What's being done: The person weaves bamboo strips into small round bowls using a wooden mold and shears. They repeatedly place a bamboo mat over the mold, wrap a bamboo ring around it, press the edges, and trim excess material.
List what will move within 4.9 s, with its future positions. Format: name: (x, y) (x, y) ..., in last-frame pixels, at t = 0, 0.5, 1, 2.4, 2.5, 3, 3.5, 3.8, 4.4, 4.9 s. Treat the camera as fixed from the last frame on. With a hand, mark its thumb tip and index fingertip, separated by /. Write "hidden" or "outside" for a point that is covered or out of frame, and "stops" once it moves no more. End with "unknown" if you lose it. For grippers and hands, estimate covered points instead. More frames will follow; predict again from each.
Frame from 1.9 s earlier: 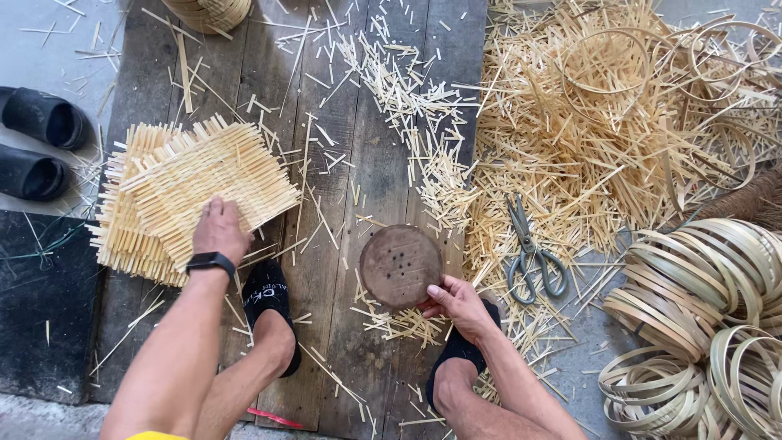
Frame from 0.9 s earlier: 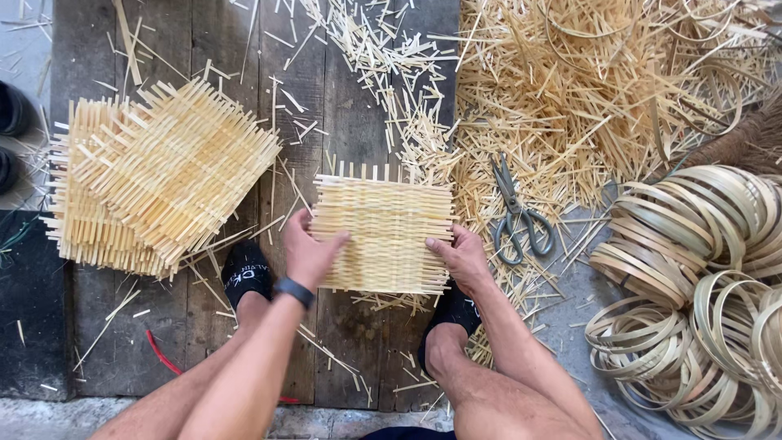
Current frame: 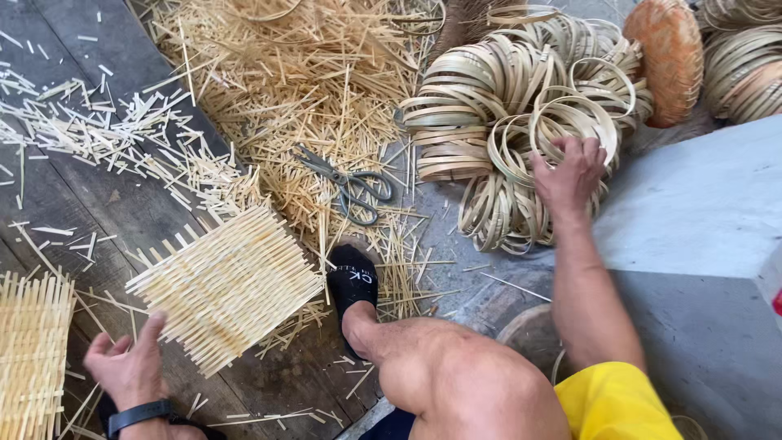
bamboo ring: (572, 132) (567, 125) (588, 118) (250, 311) (245, 308) (240, 303) (238, 302) (232, 283) (236, 281) (246, 276)
left hand: (163, 320)/(110, 337) (118, 319)/(66, 329) (118, 305)/(58, 308) (150, 291)/(175, 302) (140, 285)/(162, 305) (155, 281)/(160, 311) (145, 289)/(166, 312) (172, 302)/(169, 301) (193, 304)/(186, 303) (203, 300)/(191, 301)
right hand: (537, 161)/(554, 146) (554, 168)/(557, 164) (551, 126)/(549, 117) (268, 222)/(256, 252) (268, 218)/(261, 255) (257, 218)/(283, 249) (256, 216)/(267, 241) (265, 248)/(269, 239) (269, 253)/(269, 245) (277, 244)/(277, 238)

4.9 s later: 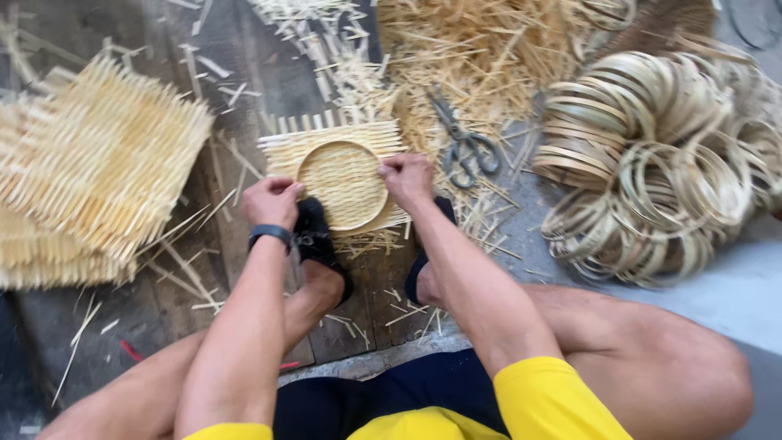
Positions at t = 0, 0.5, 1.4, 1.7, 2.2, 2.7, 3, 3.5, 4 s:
woven bamboo mat: (337, 178) (345, 165) (385, 134) (384, 133) (368, 157) (364, 166) (371, 175) (341, 183) (351, 188)
bamboo ring: (342, 185) (337, 184) (357, 169) (356, 169) (350, 184) (348, 190) (353, 195) (343, 203) (350, 196)
left hand: (298, 187)/(288, 183) (296, 182)/(287, 180) (334, 130)/(333, 129) (335, 129)/(334, 129) (331, 134)/(329, 137) (330, 137)/(327, 144) (324, 141)/(311, 133) (298, 181)/(301, 197) (342, 171)/(333, 156)
right hand: (380, 170)/(383, 166) (380, 167)/(382, 158) (329, 214)/(326, 175) (337, 204)/(329, 182) (344, 129)/(355, 140) (346, 120)/(353, 153) (317, 138)/(322, 141) (296, 160)/(315, 164) (417, 106)/(434, 114)

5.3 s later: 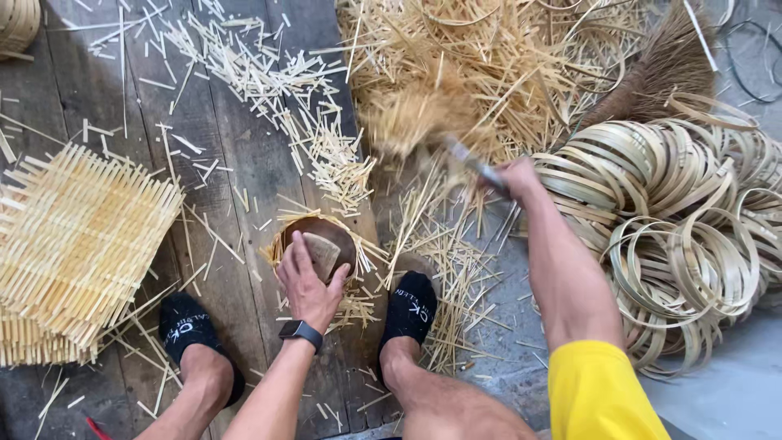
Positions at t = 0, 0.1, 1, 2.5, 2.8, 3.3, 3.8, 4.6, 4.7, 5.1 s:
round wooden mold: (318, 249) (317, 255) (338, 251) (338, 253) (336, 257) (334, 259) (330, 263) (325, 260) (326, 261) (315, 258)
woven bamboo mat: (305, 244) (309, 248) (329, 246) (327, 247) (330, 247) (327, 252) (323, 256) (319, 256) (319, 259) hidden
metal shears: (477, 165) (492, 158) (403, 236) (409, 226) (395, 230) (390, 231) (390, 237) (384, 237) (388, 238) (409, 228)
left hand: (345, 269)/(292, 231) (344, 272)/(293, 236) (346, 274)/(329, 226) (358, 270)/(315, 234) (351, 281)/(331, 228) (340, 280)/(321, 232) (327, 291)/(331, 240) (351, 282)/(339, 240) (349, 282)/(337, 241) (339, 278)/(306, 230)
right hand: (478, 186)/(487, 186) (485, 171)/(499, 175) (418, 238)/(432, 238) (424, 244)/(440, 224) (407, 248)/(427, 229) (404, 248)/(417, 226) (404, 243)/(414, 230) (391, 240)/(404, 226) (399, 236)/(406, 226) (411, 244)/(432, 222)

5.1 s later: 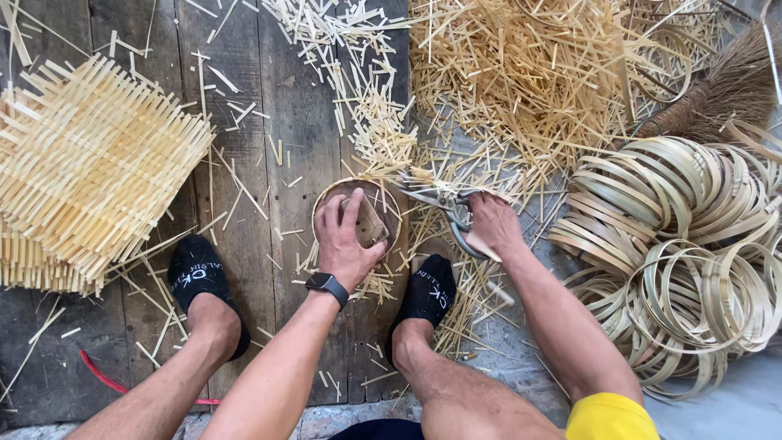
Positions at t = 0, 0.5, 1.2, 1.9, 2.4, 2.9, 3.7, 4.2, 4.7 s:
round wooden mold: (362, 221) (369, 229) (371, 229) (371, 230) (398, 253) (403, 246) (396, 239) (379, 239) (384, 227)
bamboo ring: (358, 221) (367, 229) (368, 229) (370, 230) (405, 224) (406, 227) (393, 212) (378, 214) (381, 205)
metal shears: (450, 208) (432, 211) (427, 210) (449, 205) (494, 186) stops
left hand: (381, 246)/(359, 191) (395, 261)/(387, 203) (387, 269)/(399, 214) (374, 267)/(394, 215) (395, 214)/(392, 203) (396, 222)/(398, 207) (387, 213)/(385, 200) (366, 214)/(371, 195) (353, 210)/(355, 193)
right hand: (452, 225)/(477, 206) (449, 217)/(462, 208) (448, 226)/(465, 208) (466, 215)/(478, 220) (413, 235)/(417, 199) (414, 229)/(420, 214) (412, 221)/(411, 201) (404, 224)/(396, 200) (419, 227)/(410, 206)

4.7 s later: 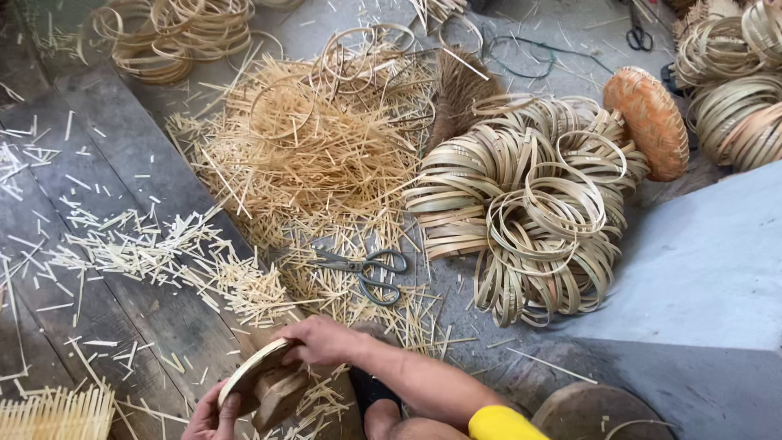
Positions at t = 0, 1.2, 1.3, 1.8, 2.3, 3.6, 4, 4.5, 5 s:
round wooden mold: (272, 385) hidden hidden hidden hidden (246, 395) (242, 407) (335, 291) (325, 309)
woven bamboo mat: (257, 370) (293, 362) (298, 369) (269, 390) (213, 436) outside outside outside outside
bamboo ring: (257, 370) (293, 362) (298, 369) (269, 390) (213, 436) outside outside outside outside
left hand: (243, 393)/(237, 377) (255, 360)/(240, 353) (246, 349)/(255, 349) (259, 357)/(270, 370) (241, 393)/(244, 385) (196, 409)/(225, 383) (199, 419)/(212, 396) (185, 423)/(203, 413) outside
right hand: (289, 364)/(272, 354) (298, 335)/(282, 326) (281, 321)/(295, 333) (270, 335)/(292, 352) (283, 389)/(290, 344) (274, 434)/(265, 408) (256, 437)/(254, 363) (335, 305)/(356, 258) (290, 367)/(293, 344)

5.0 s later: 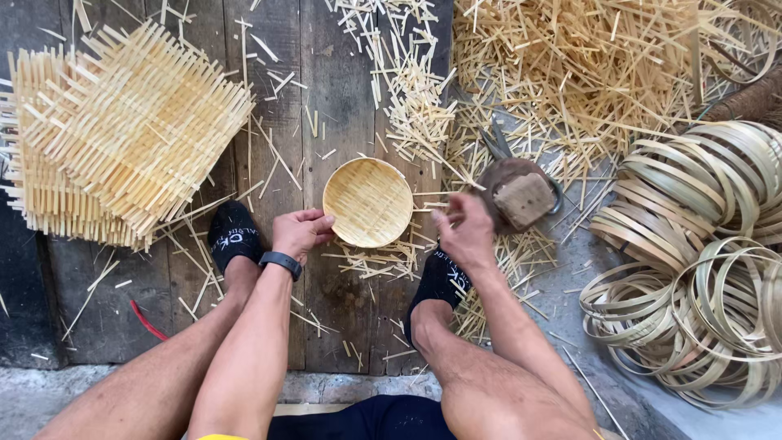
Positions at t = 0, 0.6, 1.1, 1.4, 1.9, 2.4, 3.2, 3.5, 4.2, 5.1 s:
round wooden mold: (517, 196) (517, 196) (517, 196) (517, 196) (533, 196) (414, 193) (384, 188) (384, 188) hidden hidden
woven bamboo mat: (368, 203) (374, 197) (388, 206) (340, 118) outside outside outside outside outside hidden
bamboo ring: (368, 203) (374, 197) (388, 206) (340, 118) outside outside outside outside outside hidden
woven bamboo mat: (142, 125) (142, 125) (142, 125) (142, 125) (142, 125) (142, 125) (140, 113) (105, 86) (383, 199) (384, 187)
left hand: (331, 218)/(328, 213) (356, 231)/(351, 229) (359, 240)/(355, 235) (314, 156)/(308, 141) (401, 202)/(401, 195) (372, 174)/(374, 162) (206, 164)/(184, 122) (117, 105)/(115, 73) (341, 198)/(314, 184) (338, 186)/(298, 168)
right hand: (435, 216)/(449, 200) (402, 226)/(411, 217) (423, 231)/(428, 223) (466, 240)/(463, 235) (505, 214)/(567, 172) (470, 194)/(445, 180) (434, 235)/(435, 231) (441, 221)/(438, 222) (430, 201)/(436, 186) (429, 190)/(436, 178)

